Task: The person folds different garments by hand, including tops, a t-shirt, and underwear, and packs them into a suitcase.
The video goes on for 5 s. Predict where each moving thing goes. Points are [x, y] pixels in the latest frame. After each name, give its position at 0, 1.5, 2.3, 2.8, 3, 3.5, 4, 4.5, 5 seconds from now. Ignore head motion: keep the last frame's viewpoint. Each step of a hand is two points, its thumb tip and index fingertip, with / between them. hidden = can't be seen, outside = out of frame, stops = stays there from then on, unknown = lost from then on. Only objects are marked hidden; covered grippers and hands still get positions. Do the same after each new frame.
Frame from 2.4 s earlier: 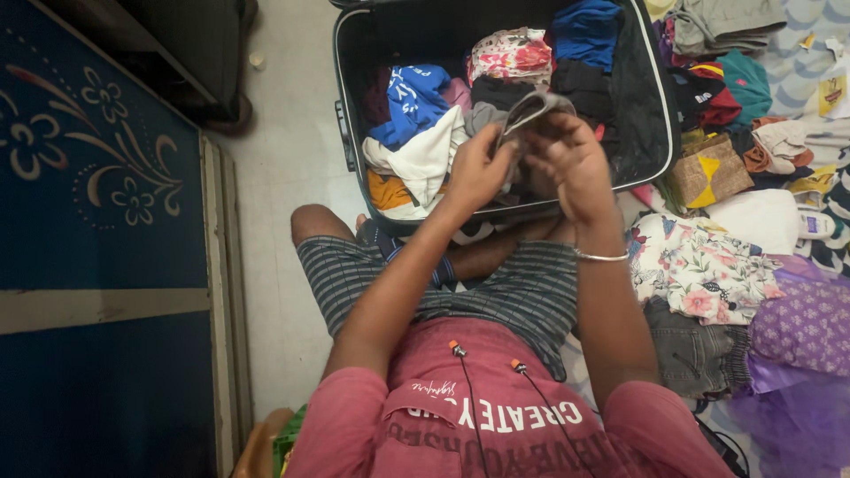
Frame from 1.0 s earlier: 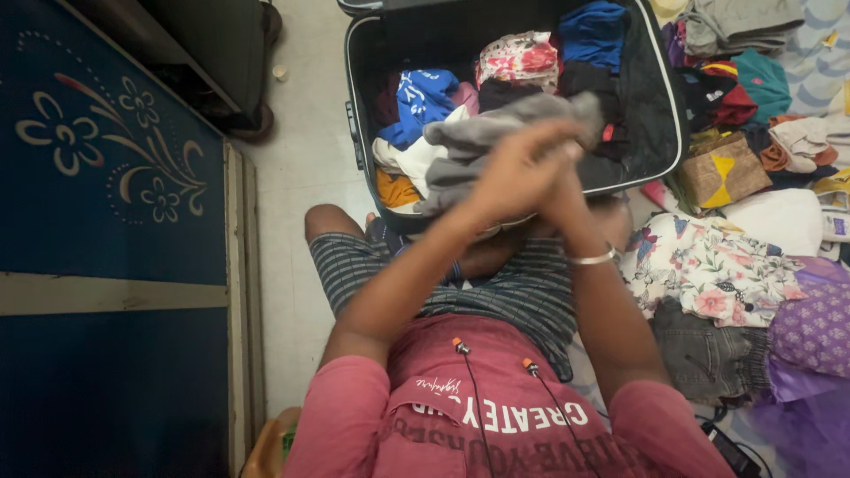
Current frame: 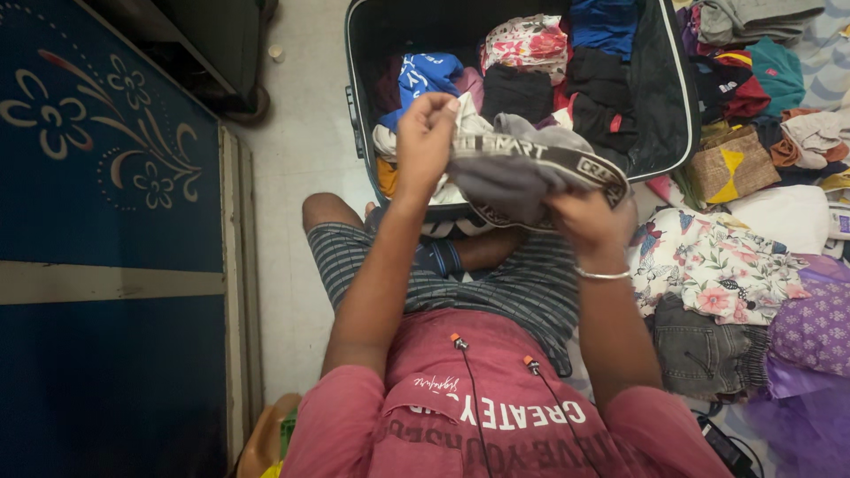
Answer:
grey underwear with lettered waistband: [529, 173] [505, 156] [590, 102] [525, 145] [492, 161] [497, 126] [532, 134] [521, 152] [468, 177]
left hand: [460, 105]/[463, 104] [477, 121]/[491, 102] [537, 188]/[527, 143] [459, 121]/[493, 113] [436, 110]/[478, 101] [420, 100]/[452, 72] [506, 154]/[472, 114] [486, 135]/[466, 129] [509, 114]/[490, 121]
right hand: [547, 196]/[540, 170] [548, 159]/[557, 136] [684, 92]/[638, 64] [735, 123]/[691, 89] [618, 148]/[601, 134] [576, 172]/[574, 149] [665, 119]/[668, 108] [665, 129]/[658, 125] [548, 211]/[531, 151]

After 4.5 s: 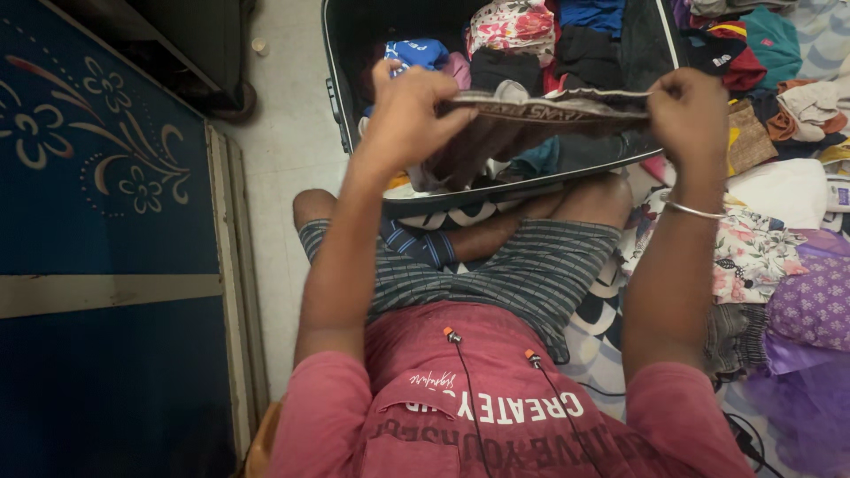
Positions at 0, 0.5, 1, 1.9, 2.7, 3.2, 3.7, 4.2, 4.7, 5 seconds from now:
grey underwear with lettered waistband: [511, 130] [450, 160] [480, 124] [531, 164] [527, 151] [524, 137] [519, 164] [536, 184] [531, 160] [599, 65]
left hand: [471, 114]/[450, 109] [489, 90]/[470, 99] [436, 66]/[399, 69] [547, 130]/[551, 108] [505, 117]/[534, 125] [472, 87]/[482, 95] [525, 150]/[526, 132] [518, 202]/[514, 191] [426, 120]/[410, 118] [412, 23]/[427, 8]
right hand: [663, 98]/[656, 94] [539, 191]/[519, 129] [621, 103]/[639, 100] [562, 72]/[576, 87] [523, 155]/[519, 133] [599, 135]/[593, 116] [656, 150]/[670, 132] [558, 216]/[564, 187] [639, 155]/[646, 145] [758, 52]/[758, 21]

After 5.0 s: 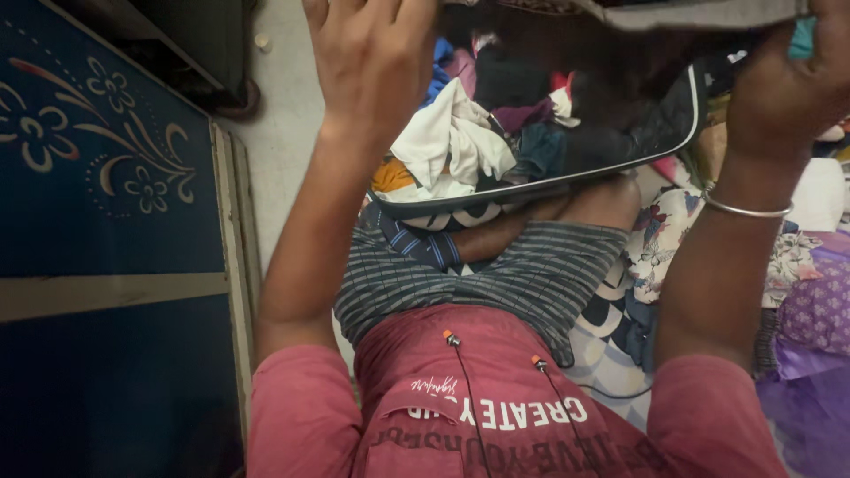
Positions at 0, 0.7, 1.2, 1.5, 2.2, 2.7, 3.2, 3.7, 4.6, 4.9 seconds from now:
grey underwear with lettered waistband: [604, 53] [481, 113] [475, 104] [481, 111] [474, 119] [497, 92] [492, 163] [490, 166] [546, 197] [538, 251]
left hand: [406, 12]/outside [435, 172]/[417, 161] [443, 145]/[446, 142] [413, 149]/[416, 142] [399, 164]/[400, 153] [388, 101]/[396, 74] [417, 210]/[433, 192] [418, 213]/[447, 186] [421, 207]/[469, 214] [529, 236]/[533, 220]
right hand: [777, 36]/[778, 2] [552, 154]/[560, 158] [559, 155]/[557, 148] [552, 159]/[551, 150] [518, 172]/[522, 155] [617, 113]/[614, 100] [594, 215]/[579, 201] [582, 231]/[572, 206] [665, 143]/[676, 136] [577, 189]/[572, 178]

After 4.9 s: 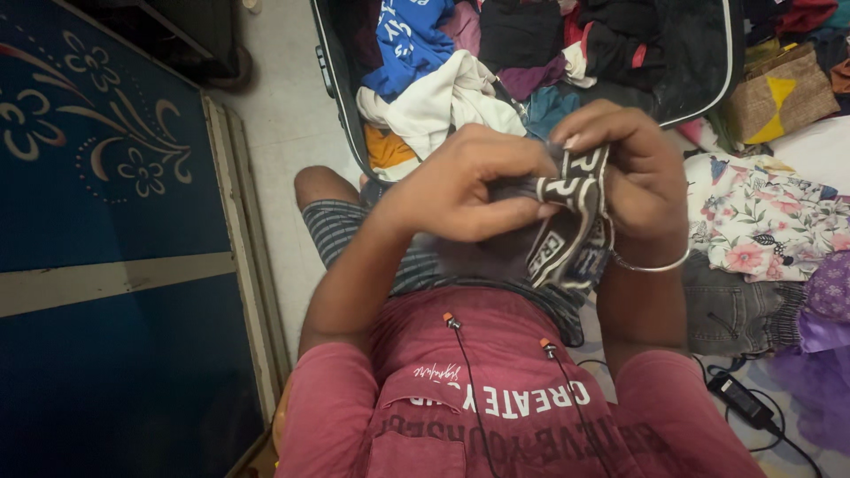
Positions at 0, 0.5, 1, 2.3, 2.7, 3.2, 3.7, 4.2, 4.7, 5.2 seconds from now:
grey underwear with lettered waistband: [545, 232] [548, 204] [551, 174] [526, 165] [528, 161] [507, 159] [481, 154] [478, 161] [477, 156] [485, 157]
left hand: [535, 216]/[539, 198] [533, 187]/[532, 157] [541, 150]/[543, 102] [465, 130]/[441, 110] [477, 158]/[455, 135] [472, 145]/[462, 114] [457, 112]/[460, 111] [454, 109]/[459, 113] [442, 103]/[456, 119] [468, 150]/[466, 116]
right hand: [591, 163]/[586, 149] [594, 152]/[618, 106] [596, 157]/[592, 126] [603, 137]/[609, 115] [609, 136]/[615, 115] [568, 135]/[576, 109] [485, 174]/[482, 142] [501, 178]/[517, 139] [436, 205]/[446, 162] [495, 195]/[509, 167]

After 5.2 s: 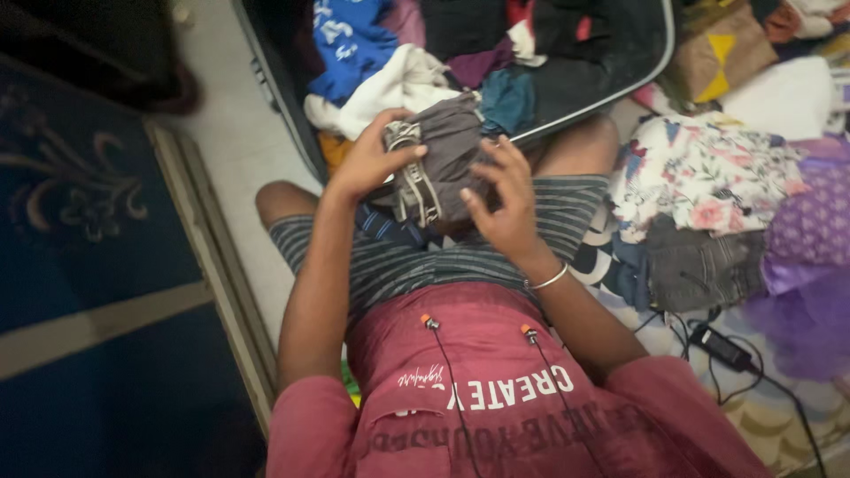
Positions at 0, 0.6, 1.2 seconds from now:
grey underwear with lettered waistband: [442, 162] [510, 181] [744, 136]
left hand: [425, 157]/[417, 121] [490, 171]/[488, 126] [475, 167]/[462, 138]
right hand: [458, 200]/[468, 171] [527, 186]/[534, 149] [770, 155]/[782, 142]

